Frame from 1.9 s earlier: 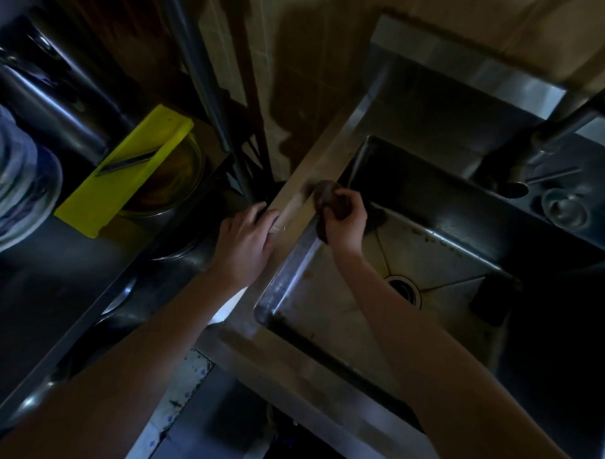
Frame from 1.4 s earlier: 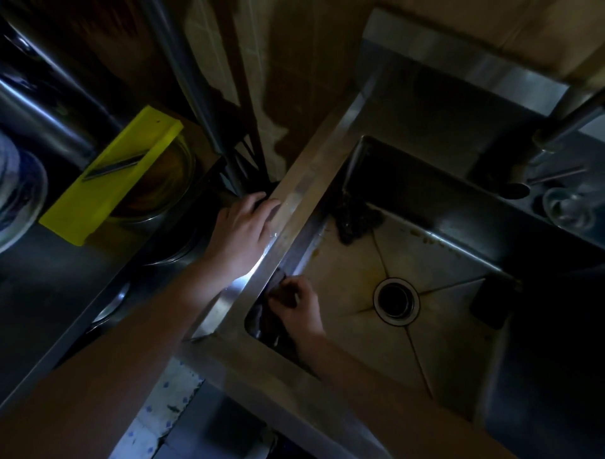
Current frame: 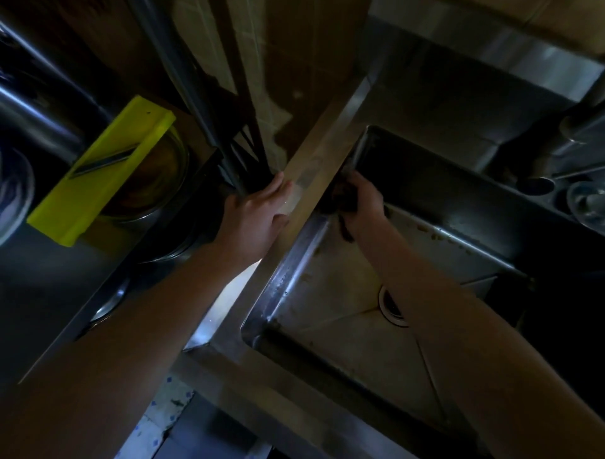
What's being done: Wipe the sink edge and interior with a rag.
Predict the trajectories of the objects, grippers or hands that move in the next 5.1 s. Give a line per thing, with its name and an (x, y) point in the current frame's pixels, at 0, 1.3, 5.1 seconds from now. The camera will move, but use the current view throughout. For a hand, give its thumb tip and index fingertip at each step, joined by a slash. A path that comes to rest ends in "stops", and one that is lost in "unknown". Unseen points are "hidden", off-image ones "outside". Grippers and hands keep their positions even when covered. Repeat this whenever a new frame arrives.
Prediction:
dark brown rag: (341, 197) (346, 187) (430, 434)
left hand: (285, 215)/(291, 179) (284, 213)/(292, 177) (326, 363)/(340, 331)
right hand: (342, 175)/(339, 176) (340, 187)/(350, 174) (427, 433)/(414, 431)

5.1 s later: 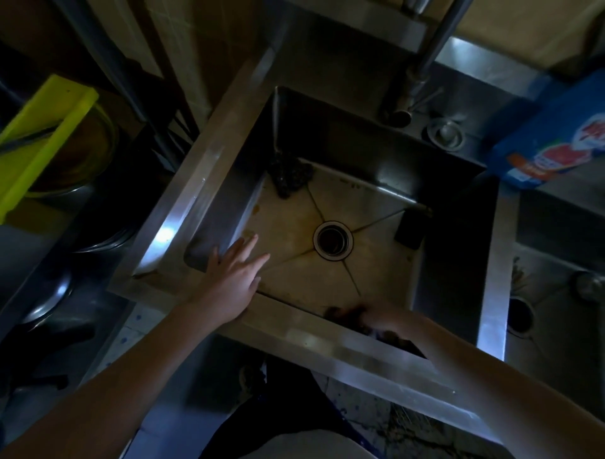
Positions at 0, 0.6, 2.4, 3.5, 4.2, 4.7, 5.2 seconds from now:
dark brown rag: (352, 318) (398, 334) (450, 243) (443, 249) (438, 281) (418, 261) (330, 191)
left hand: (260, 271)/(270, 248) (279, 294)/(282, 270) (324, 309)/(309, 294) (355, 301)/(343, 284) (368, 263)/(359, 244) (299, 213)/(300, 197) (268, 148)/(274, 123)
right hand: (349, 317)/(342, 321) (400, 333)/(385, 337) (452, 242)/(449, 246) (448, 249)/(437, 251) (440, 285)/(435, 280) (414, 267)/(420, 263) (336, 190)/(331, 183)

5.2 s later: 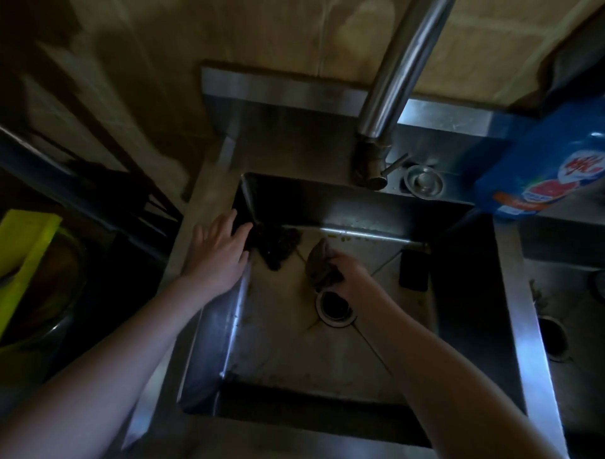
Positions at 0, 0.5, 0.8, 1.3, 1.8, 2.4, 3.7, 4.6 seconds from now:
dark brown rag: (322, 266) (281, 210) (292, 200) (394, 207) (335, 200) (426, 213) (414, 217) (268, 201)
left hand: (247, 247)/(248, 218) (231, 220)/(236, 199) (228, 216)/(237, 199) (229, 213)/(237, 198) (222, 225)/(221, 209) (237, 239)/(235, 213) (253, 244)/(252, 219) (185, 246)/(185, 228)
right hand: (328, 265)/(321, 256) (285, 208)/(287, 208) (286, 189)/(290, 195) (408, 204)/(409, 201) (334, 189)/(330, 199) (441, 205)/(431, 200) (419, 212)/(418, 212) (280, 204)/(273, 187)

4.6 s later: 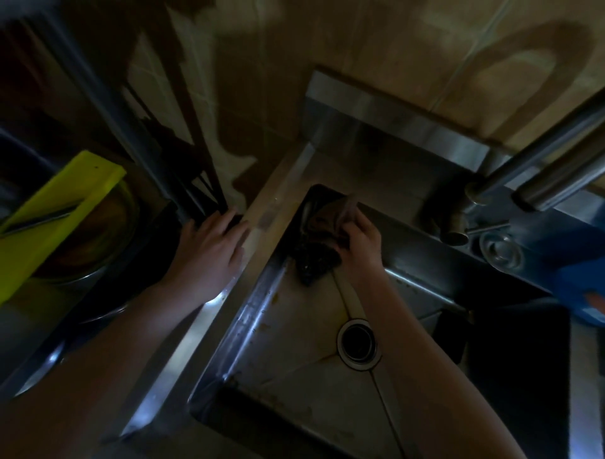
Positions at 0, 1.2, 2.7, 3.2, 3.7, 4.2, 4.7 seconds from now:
dark brown rag: (332, 220) (264, 273) (424, 297) (466, 294) (380, 255) (376, 245) (480, 303)
left hand: (244, 242)/(247, 223) (228, 251)/(233, 228) (297, 258)/(305, 234) (302, 248)/(310, 223) (299, 251)/(307, 226) (311, 267)/(321, 247) (352, 282)/(359, 260)
right hand: (343, 227)/(340, 207) (284, 289)/(261, 270) (429, 305)/(433, 289) (465, 300)/(478, 297) (369, 255)/(372, 256) (378, 246)/(380, 248) (480, 305)/(484, 304)

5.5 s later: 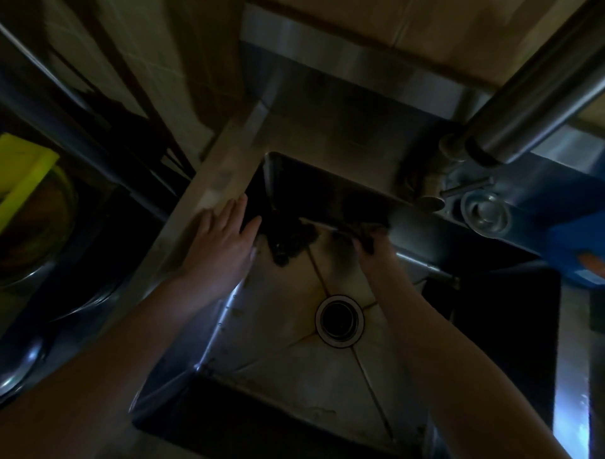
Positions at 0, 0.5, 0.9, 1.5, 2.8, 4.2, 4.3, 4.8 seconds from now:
dark brown rag: (362, 234) (427, 256) (411, 250) (329, 224) (341, 235) (392, 327) (403, 335) (413, 308)
left hand: (255, 245)/(258, 209) (253, 253)/(254, 218) (252, 258)/(252, 227) (234, 251)/(245, 222) (242, 251)/(253, 219) (258, 245)/(259, 211) stops
right hand: (354, 241)/(363, 233) (423, 259)/(424, 255) (404, 249)/(407, 250) (331, 231)/(337, 227) (332, 257)/(326, 225) (389, 353)/(376, 323) (400, 359)/(391, 327) (408, 327)/(403, 297)

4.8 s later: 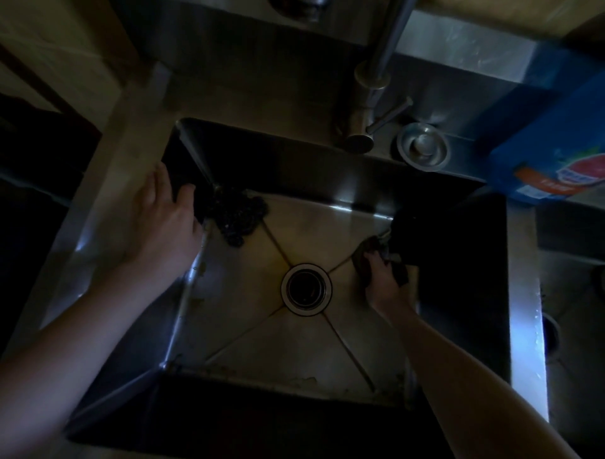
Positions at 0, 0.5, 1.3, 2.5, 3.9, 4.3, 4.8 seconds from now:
dark brown rag: (377, 262) (388, 291) (268, 339) (338, 259) (285, 230) (246, 304) (227, 266)
left hand: (189, 224)/(183, 191) (198, 248)/(198, 214) (173, 284)/(176, 252) (235, 309)/(245, 273) (115, 276)/(112, 236) (120, 286)/(119, 237) (115, 283)/(121, 235)
right hand: (375, 282)/(366, 253) (391, 309)/(387, 283) (281, 359)/(250, 346) (332, 273)/(328, 248) (278, 244)/(268, 222) (252, 323)/(229, 310) (234, 274)/(217, 261)

